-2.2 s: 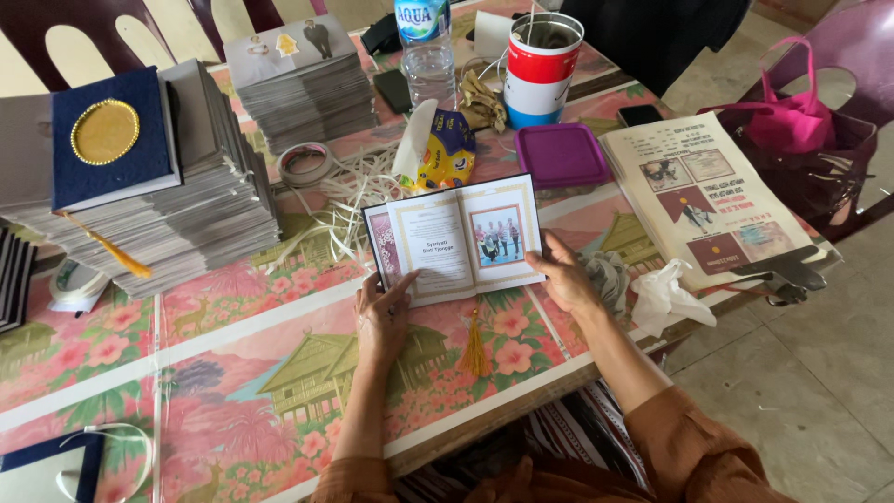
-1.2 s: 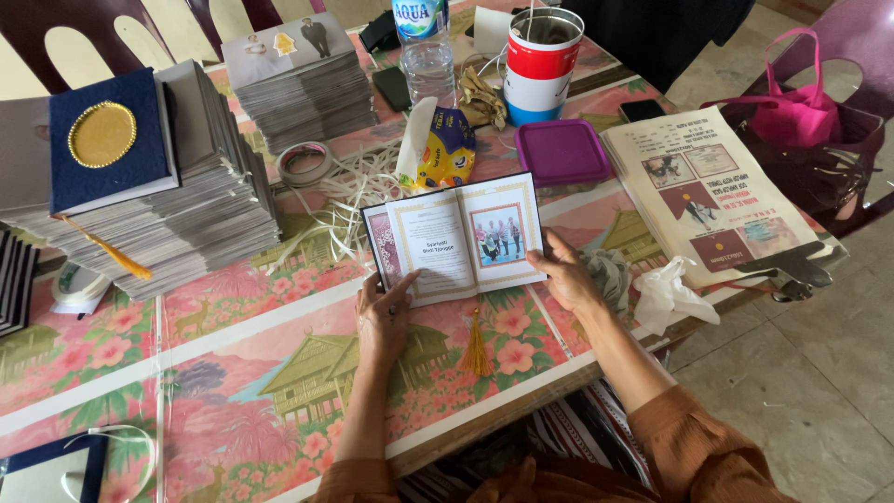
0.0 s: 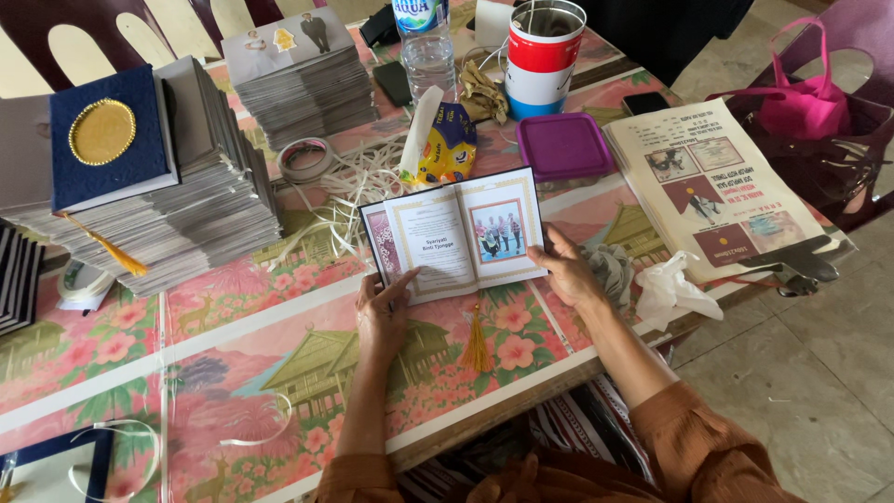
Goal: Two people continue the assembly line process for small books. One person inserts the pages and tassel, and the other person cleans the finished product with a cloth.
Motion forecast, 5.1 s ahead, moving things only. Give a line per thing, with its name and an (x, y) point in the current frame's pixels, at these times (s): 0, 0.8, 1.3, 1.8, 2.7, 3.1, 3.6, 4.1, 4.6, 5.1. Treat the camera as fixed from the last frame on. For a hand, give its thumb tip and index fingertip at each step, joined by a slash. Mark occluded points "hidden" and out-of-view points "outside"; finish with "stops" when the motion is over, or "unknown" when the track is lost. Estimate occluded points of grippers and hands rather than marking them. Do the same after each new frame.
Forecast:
small navy book with gold medallion and tassel: (454, 236) (454, 237) (452, 269) (457, 355) stops
left hand: (404, 293)/(414, 271) (405, 294)/(413, 272) (418, 310)/(404, 314) (416, 392)/(398, 410) (414, 395)/(398, 397) (395, 389)/(407, 389) (418, 388)/(397, 407) (417, 387)/(399, 408) (415, 387)/(397, 409) (403, 387)/(399, 408)
right hand: (529, 250)/(529, 225) (529, 250)/(529, 226) (522, 273)/(526, 248) (532, 298)/(525, 286) (523, 299)/(511, 287) (477, 376)/(456, 321) (446, 353)/(430, 297) (512, 453)/(465, 408) (488, 309)/(492, 276) (476, 376)/(454, 341)

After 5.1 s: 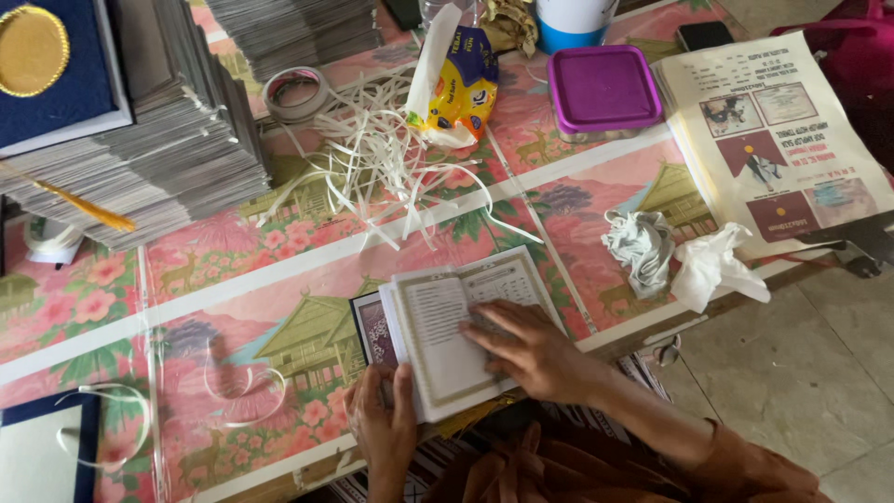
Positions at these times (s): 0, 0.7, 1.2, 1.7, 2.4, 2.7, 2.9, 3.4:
clipboard with printed sheets: (770, 144) (770, 144) (770, 144) (770, 144) (770, 144) (770, 144) (777, 147) (857, 105)
left hand: (406, 370)/(401, 390) (434, 372)/(399, 391) (432, 372)/(399, 391) stops
right hand: (487, 362)/(464, 326) (482, 351)/(441, 300) (515, 362)/(480, 318) (495, 283)/(500, 244) (566, 280)/(567, 250) (782, 300)/(830, 212) (845, 281)/(869, 235) outside

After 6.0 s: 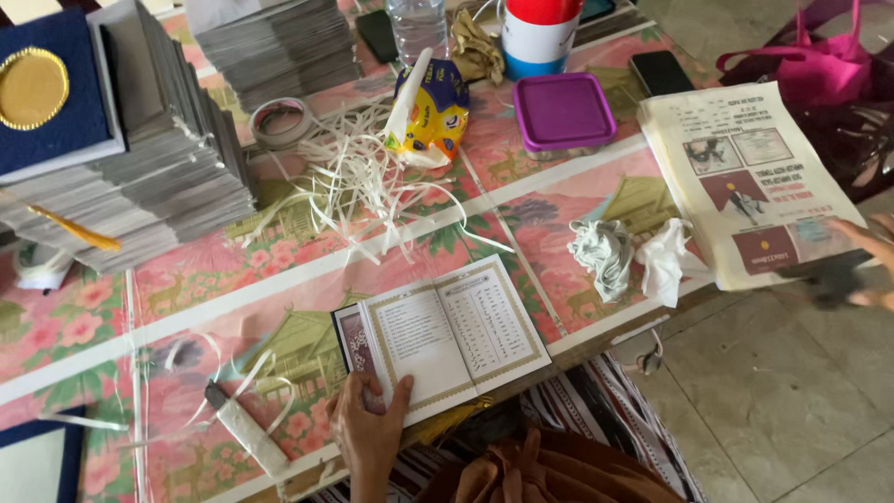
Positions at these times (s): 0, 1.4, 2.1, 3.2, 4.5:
small navy book with gold medallion and tassel: (443, 342) (436, 347) (436, 345) (499, 343) (467, 354)
left hand: (406, 377)/(380, 401) (401, 379)/(383, 403) (409, 382)/(381, 402) (505, 411)/(497, 370) (454, 362)/(389, 305)
right hand: (856, 243)/(836, 202) (462, 362)/(444, 319) (456, 363)/(418, 313) (571, 349)/(545, 312) (484, 432)/(449, 377)

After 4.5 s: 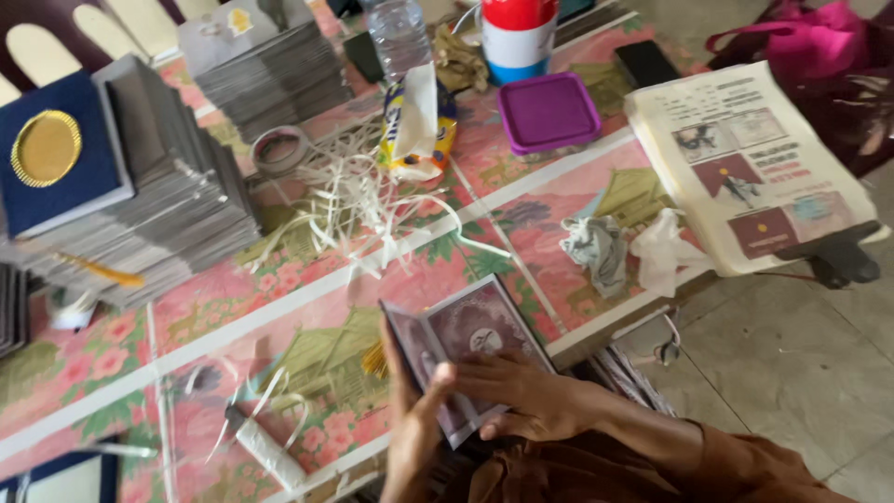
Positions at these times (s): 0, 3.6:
small navy book with gold medallion and tassel: (462, 356) (447, 367)
left hand: (449, 365)/(385, 315) (363, 383)/(370, 365)

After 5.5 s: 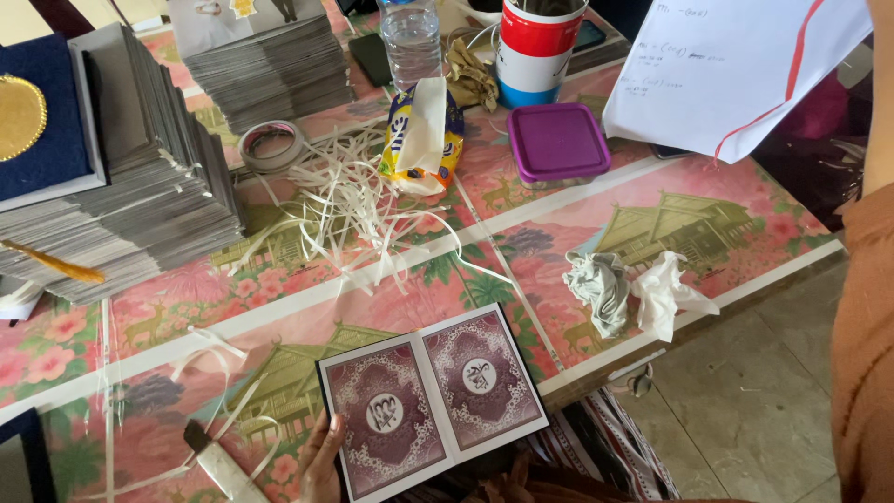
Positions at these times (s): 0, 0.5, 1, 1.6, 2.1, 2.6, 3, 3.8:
clipboard with printed sheets: hidden hidden (703, 37) (724, 191) (701, 201) stops
left hand: (335, 422)/(328, 404) (335, 428)/(325, 406) (335, 424)/(340, 400) (334, 422)/(335, 400) (358, 429)/(361, 407) (355, 428)/(358, 402) (356, 423)/(362, 399) (371, 421)/(377, 421)

